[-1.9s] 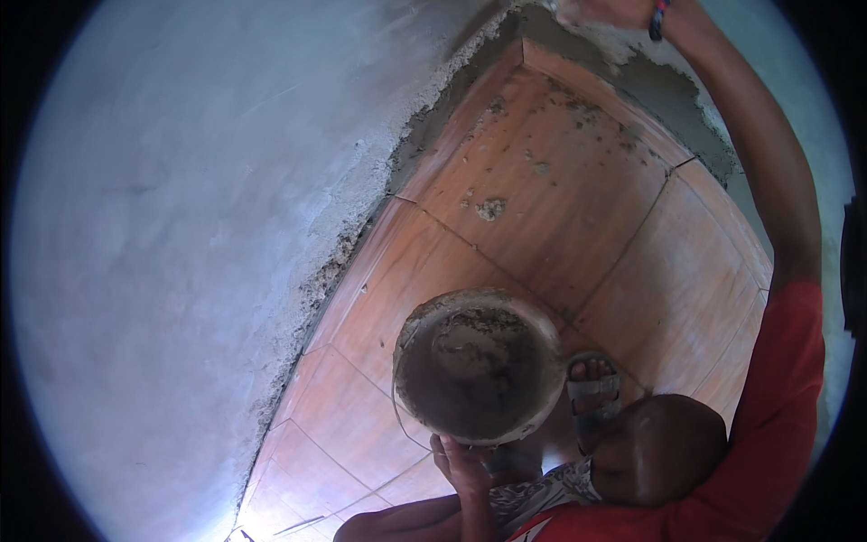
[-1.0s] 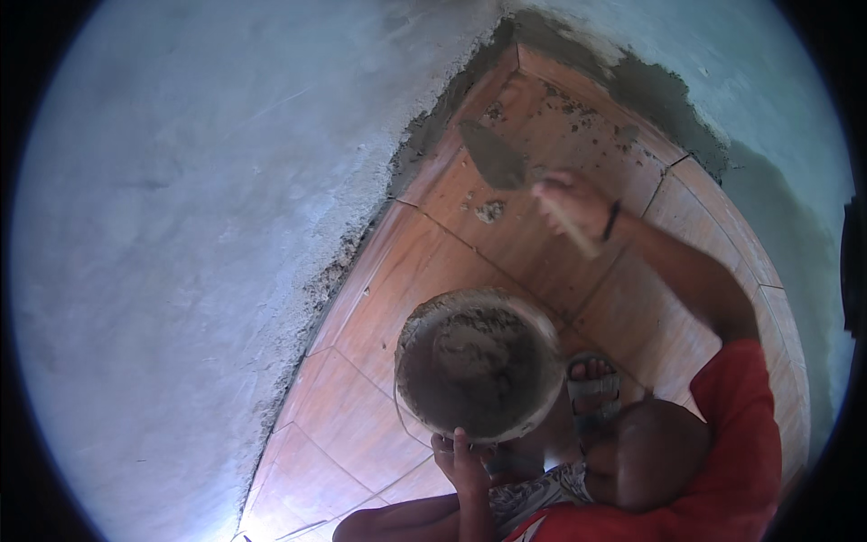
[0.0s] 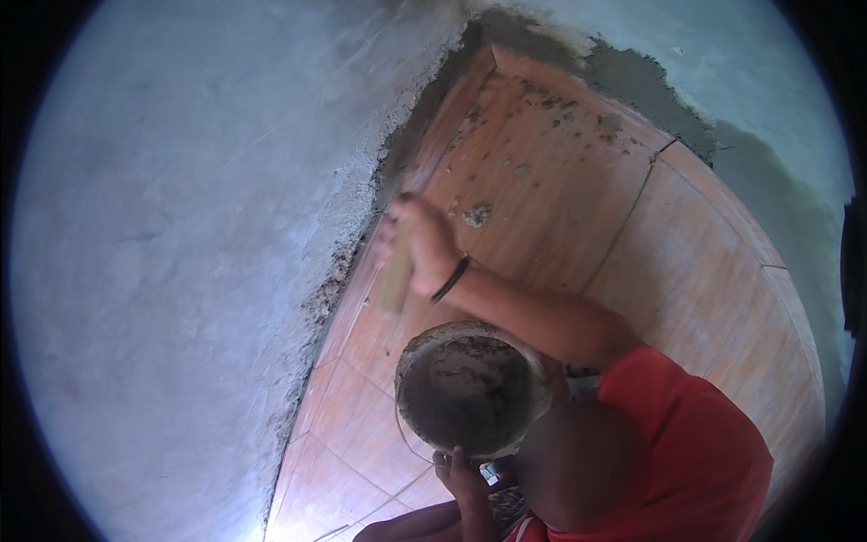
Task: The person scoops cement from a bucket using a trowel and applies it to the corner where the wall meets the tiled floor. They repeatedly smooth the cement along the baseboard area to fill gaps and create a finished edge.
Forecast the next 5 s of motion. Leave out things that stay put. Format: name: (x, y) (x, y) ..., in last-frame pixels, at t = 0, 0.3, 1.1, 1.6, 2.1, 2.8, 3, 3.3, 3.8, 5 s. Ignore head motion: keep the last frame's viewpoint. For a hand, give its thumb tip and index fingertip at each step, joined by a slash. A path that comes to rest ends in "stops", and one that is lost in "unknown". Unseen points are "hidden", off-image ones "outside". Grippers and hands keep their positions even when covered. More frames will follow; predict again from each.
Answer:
cement-caked round bucket: (471, 390) (473, 388) (476, 381) (485, 379) (485, 385) (471, 389) (474, 385) (476, 388) stops
wooden-handled metal trowel: (401, 206) (446, 127) (406, 232) (531, 310) (526, 325) (547, 360) (546, 367) (531, 333) (455, 215) (408, 160)
left hand: (459, 449)/(450, 439) (460, 448)/(450, 438) (462, 447)/(455, 438) (470, 437)/(451, 426) (471, 433)/(453, 423) (455, 432)/(443, 423) (445, 435)/(448, 425) (443, 444)/(455, 428) (450, 443)/(460, 434) (457, 445)/(458, 437)
right hand: (390, 203)/(397, 210) (444, 119)/(447, 129) (434, 287)/(434, 273) (588, 310)/(569, 296) (542, 296)/(532, 285) (563, 328)/(550, 322) (567, 339)/(549, 333) (553, 330)/(536, 311) (486, 224)/(483, 211) (451, 169)/(449, 150)

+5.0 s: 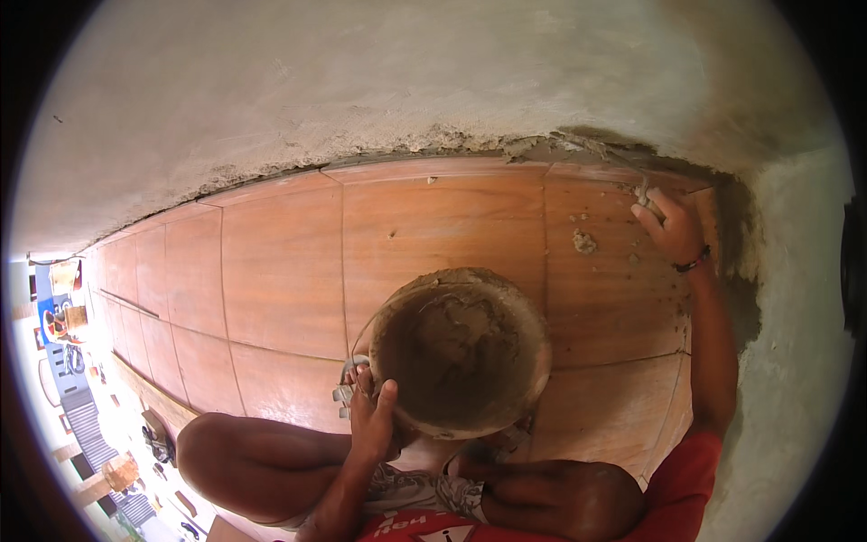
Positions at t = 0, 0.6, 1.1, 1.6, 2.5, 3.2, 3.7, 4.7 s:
wooden-handled metal trowel: (620, 165) (575, 155) (637, 140) (572, 170) (553, 196) (537, 205) (587, 149) (584, 145)
left hand: (392, 382)/(383, 369) (402, 390)/(390, 368) (403, 392)/(388, 369) (405, 391)/(393, 368) (405, 395)/(391, 368) (407, 395)/(394, 371) stops
right hand: (636, 210)/(644, 200) (599, 187)/(618, 189) (651, 203)/(662, 195) (588, 211)/(602, 206) (570, 222)/(575, 212) (568, 237)/(573, 225) (616, 182)/(621, 173) (615, 175)/(621, 167)

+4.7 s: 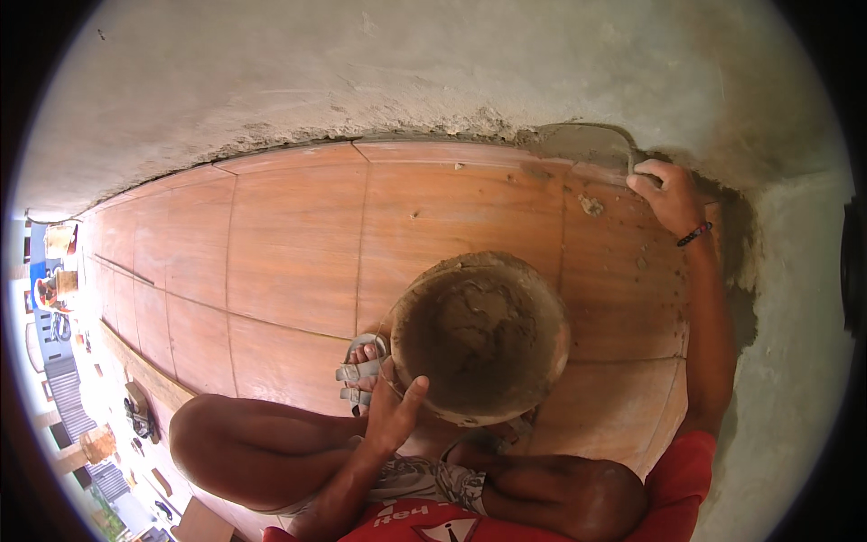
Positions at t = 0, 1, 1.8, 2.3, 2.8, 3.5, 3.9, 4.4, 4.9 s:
cement-caked round bucket: (480, 339) (468, 339) (476, 337) (492, 339) (500, 342) (489, 340) (483, 339) stops
wooden-handled metal trowel: (608, 149) (648, 162) (693, 184) (575, 325) (535, 361) (534, 376) (559, 334) (559, 220) (546, 151)
left hand: (428, 378)/(414, 355) (406, 373)/(400, 373) (421, 378)/(407, 352) (441, 385)/(424, 344) (442, 384)/(430, 343) (423, 359)/(421, 338) (410, 360)/(412, 349) (432, 389)/(414, 361) (433, 395)/(414, 366)
right hand: (635, 179)/(640, 173) (654, 207)/(665, 203) (698, 236)/(707, 223) (629, 352)/(621, 329) (572, 352)/(562, 338) (573, 381)/(563, 364) (585, 355)/(583, 330) (576, 259)/(586, 246) (566, 196)/(568, 184)

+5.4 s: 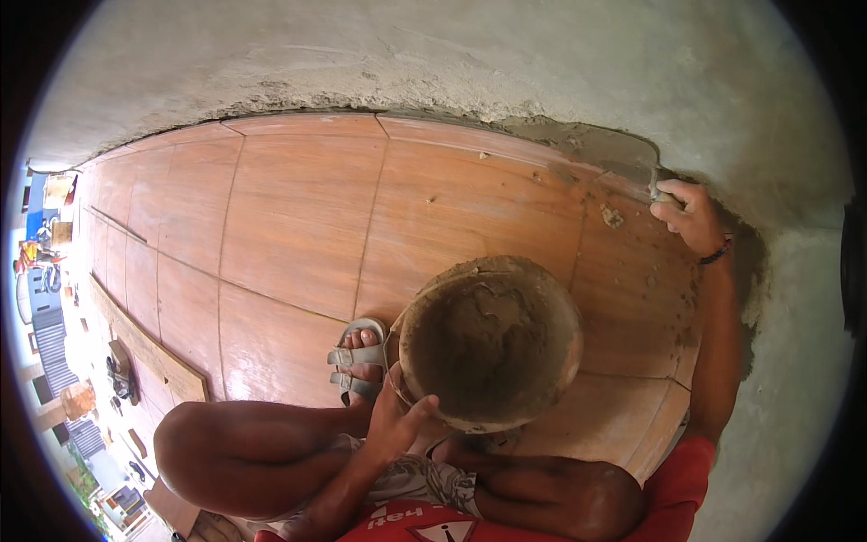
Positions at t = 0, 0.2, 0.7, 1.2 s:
wooden-handled metal trowel: (635, 159) (664, 161) (585, 152) (593, 189)
right hand: (657, 208)/(655, 194) (670, 223)/(673, 205) (599, 195)/(606, 176) (612, 235)/(619, 216)

